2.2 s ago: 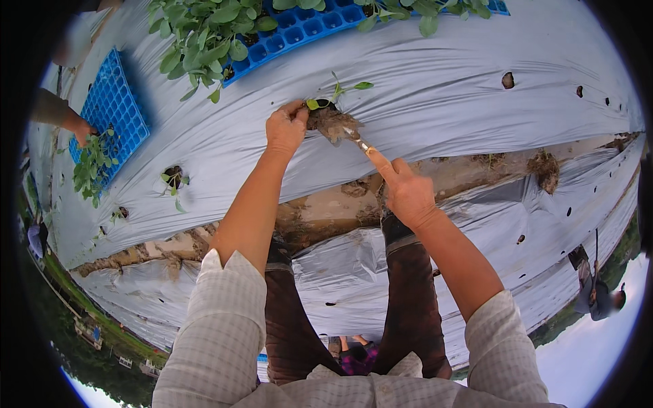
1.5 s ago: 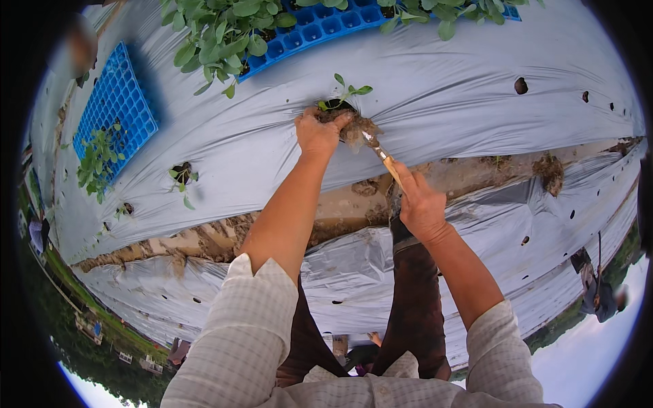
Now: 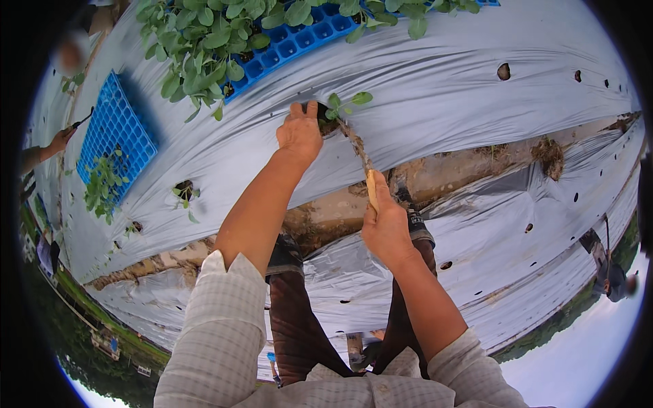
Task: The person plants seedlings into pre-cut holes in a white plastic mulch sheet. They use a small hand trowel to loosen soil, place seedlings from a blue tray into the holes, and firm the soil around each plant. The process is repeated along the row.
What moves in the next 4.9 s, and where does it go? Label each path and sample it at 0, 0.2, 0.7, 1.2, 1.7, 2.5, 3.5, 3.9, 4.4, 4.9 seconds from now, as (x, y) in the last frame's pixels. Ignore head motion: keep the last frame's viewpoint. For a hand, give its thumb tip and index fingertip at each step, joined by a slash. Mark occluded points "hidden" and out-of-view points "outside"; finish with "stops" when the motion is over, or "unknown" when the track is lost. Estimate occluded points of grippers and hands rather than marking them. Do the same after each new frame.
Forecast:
hand trowel with wooden handle: (366, 163) (368, 167) (362, 163) (362, 162) (358, 156) (413, 193) (533, 234) (522, 287) (517, 297) (541, 286)
left hand: (311, 129)/(311, 105) (316, 124)/(325, 96) (313, 127)/(325, 103) (315, 135)/(315, 111) (317, 125)/(312, 114) (304, 163)/(295, 138) (207, 321)/(201, 318) (179, 342)/(171, 323) (179, 311)/(167, 287) (257, 168)/(253, 144)
right hand: (371, 209)/(379, 172) (369, 210)/(382, 175) (360, 204)/(372, 175) (360, 205)/(373, 175) (360, 199)/(373, 167) (411, 242)/(433, 214) (518, 266)/(518, 259) (506, 315)/(508, 309) (498, 323)/(500, 317) (526, 312)/(526, 305)

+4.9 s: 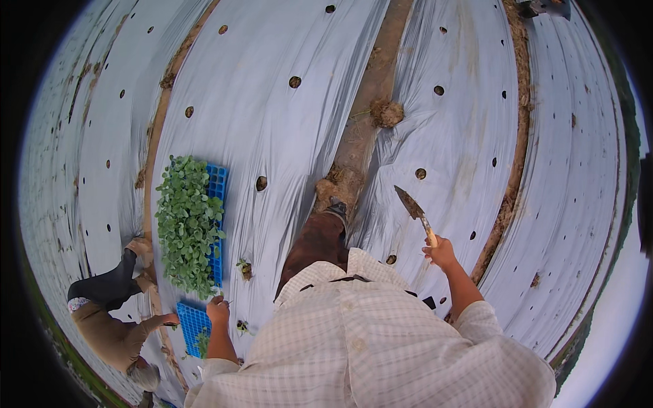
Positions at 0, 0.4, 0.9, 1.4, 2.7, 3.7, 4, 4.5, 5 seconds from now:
hand trowel with wooden handle: (422, 218) (443, 158) (451, 166) (481, 192) (389, 20) (359, 103) (282, 130) (266, 148) (266, 147)
left hand: (224, 304)/(222, 299) (220, 263)/(220, 257) (229, 269)/(231, 267) (233, 241)/(235, 241) (352, 177)/(335, 190) (335, 176)/(325, 185) (339, 226)/(334, 230) (309, 264)/(304, 277) (309, 268)/(302, 277)
right hand: (424, 250)/(426, 243) (447, 189)/(449, 184) (463, 192)/(466, 183) (479, 220)/(484, 220) (411, 33)/(409, 32) (381, 111)/(378, 110) (302, 140)/(300, 139) (283, 155)/(283, 155) (285, 153)/(284, 151)

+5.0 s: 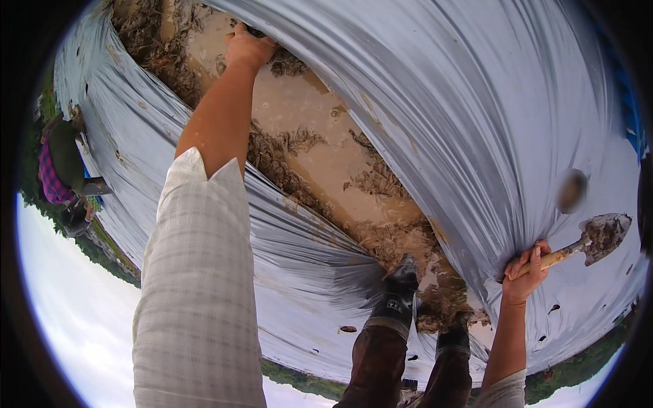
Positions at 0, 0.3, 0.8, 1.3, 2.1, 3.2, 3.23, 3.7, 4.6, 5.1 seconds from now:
hand trowel with wooden handle: (576, 246) (575, 241) (574, 237) (572, 237) (525, 324) (468, 341) (468, 341) (477, 346) stops
blue tray full of seedlings: hidden hidden hidden hidden hidden hidden hidden (637, 253) (584, 321) (584, 321)
clump of mud: (255, 31) (253, 56) (392, 192) hidden hidden hidden hidden hidden hidden hidden
left hand: (261, 47)/(247, 26) (271, 74)/(244, 58) (402, 204)/(361, 166) (408, 148)/(378, 154) (464, 196)/(460, 166) unknown
right hand: (540, 248)/(540, 243) (538, 245)/(537, 240) (537, 238)/(537, 237) (533, 238)/(533, 238) (499, 336)/(501, 330) (446, 364)/(446, 357) (446, 364)/(446, 357) (456, 372)/(455, 365) (466, 373)/(466, 366) (466, 371)/(465, 364)

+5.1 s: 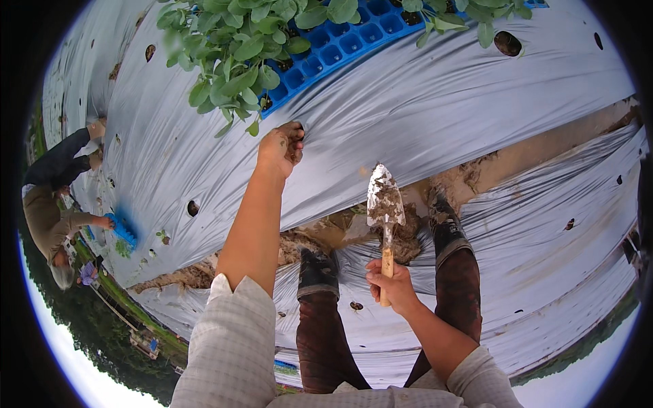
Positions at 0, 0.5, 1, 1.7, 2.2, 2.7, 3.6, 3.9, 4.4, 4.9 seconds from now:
hand trowel with wooden handle: (388, 233) (381, 232) (379, 228) (365, 239) (338, 250) (356, 247) (347, 241) stops
left hand: (297, 133)/(298, 127) (304, 147)/(305, 145) (288, 127)/(286, 123) (361, 265)/(361, 242) (361, 251)/(369, 249) (379, 256)/(384, 254) (369, 249)/(377, 249) stops
right hand: (368, 277)/(369, 269) (363, 275)/(365, 270) (361, 272)/(364, 270) (363, 281)/(370, 267) (518, 98)/(514, 89) (533, 56)/(528, 53) (527, 31)/(531, 30) (513, 33)/(515, 27) (498, 30)/(497, 25) (509, 47)/(515, 39)

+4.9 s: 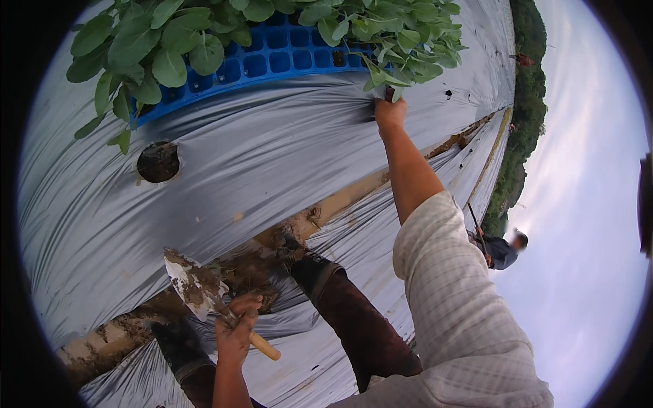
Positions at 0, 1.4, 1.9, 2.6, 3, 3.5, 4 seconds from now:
hand trowel with wooden handle: (220, 308) (188, 324) (188, 314) (185, 319) (216, 307) (274, 247) (264, 248)
left hand: (254, 314)/(258, 308) (217, 332)/(222, 322) (216, 326)/(219, 318) (212, 320)/(217, 312) (244, 311)/(240, 296) (106, 217)/(102, 212) (113, 59)/(113, 39)
right hand: (377, 97)/(384, 91) (200, 183)/(176, 143) (198, 167)/(179, 122) (203, 249)/(183, 215) (249, 345)/(238, 314) (265, 303)/(268, 299) (263, 300)/(263, 292)

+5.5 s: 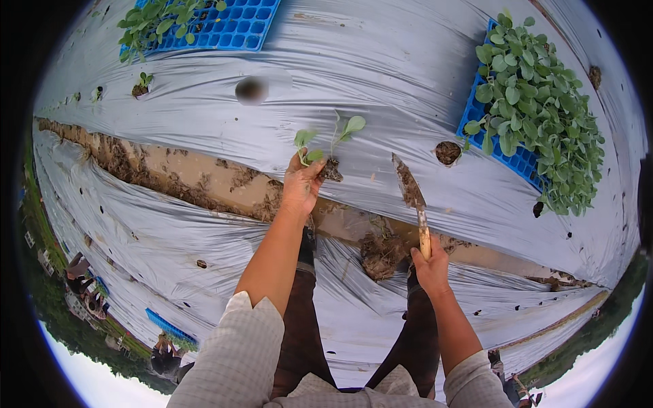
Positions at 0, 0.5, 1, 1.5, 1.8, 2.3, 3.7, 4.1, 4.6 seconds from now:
hand trowel with wooden handle: (420, 211) (297, 110) (268, 95) (273, 95) (276, 91) (270, 71) (272, 63) (270, 70) (267, 77)
green seedling with root plug: (308, 151) (263, 197) (237, 191) (228, 169) (226, 138) (274, 96) (266, 84) (255, 81) (257, 73)
left hand: (318, 162)/(308, 151) (273, 196)/(276, 196) (243, 192)/(244, 187) (232, 168)/(243, 165) (235, 134)/(245, 132) (266, 108)/(269, 90) (269, 99)/(268, 93) (265, 91)/(262, 89) (273, 90)/(264, 93)
right hand: (414, 249)/(422, 234) (329, 142)/(321, 113) (295, 112)/(288, 90) (292, 128)/(288, 97) (300, 113)/(294, 92) (284, 69)/(284, 62) (285, 59)/(287, 49) (282, 70)/(288, 59) (282, 75)/(287, 68)

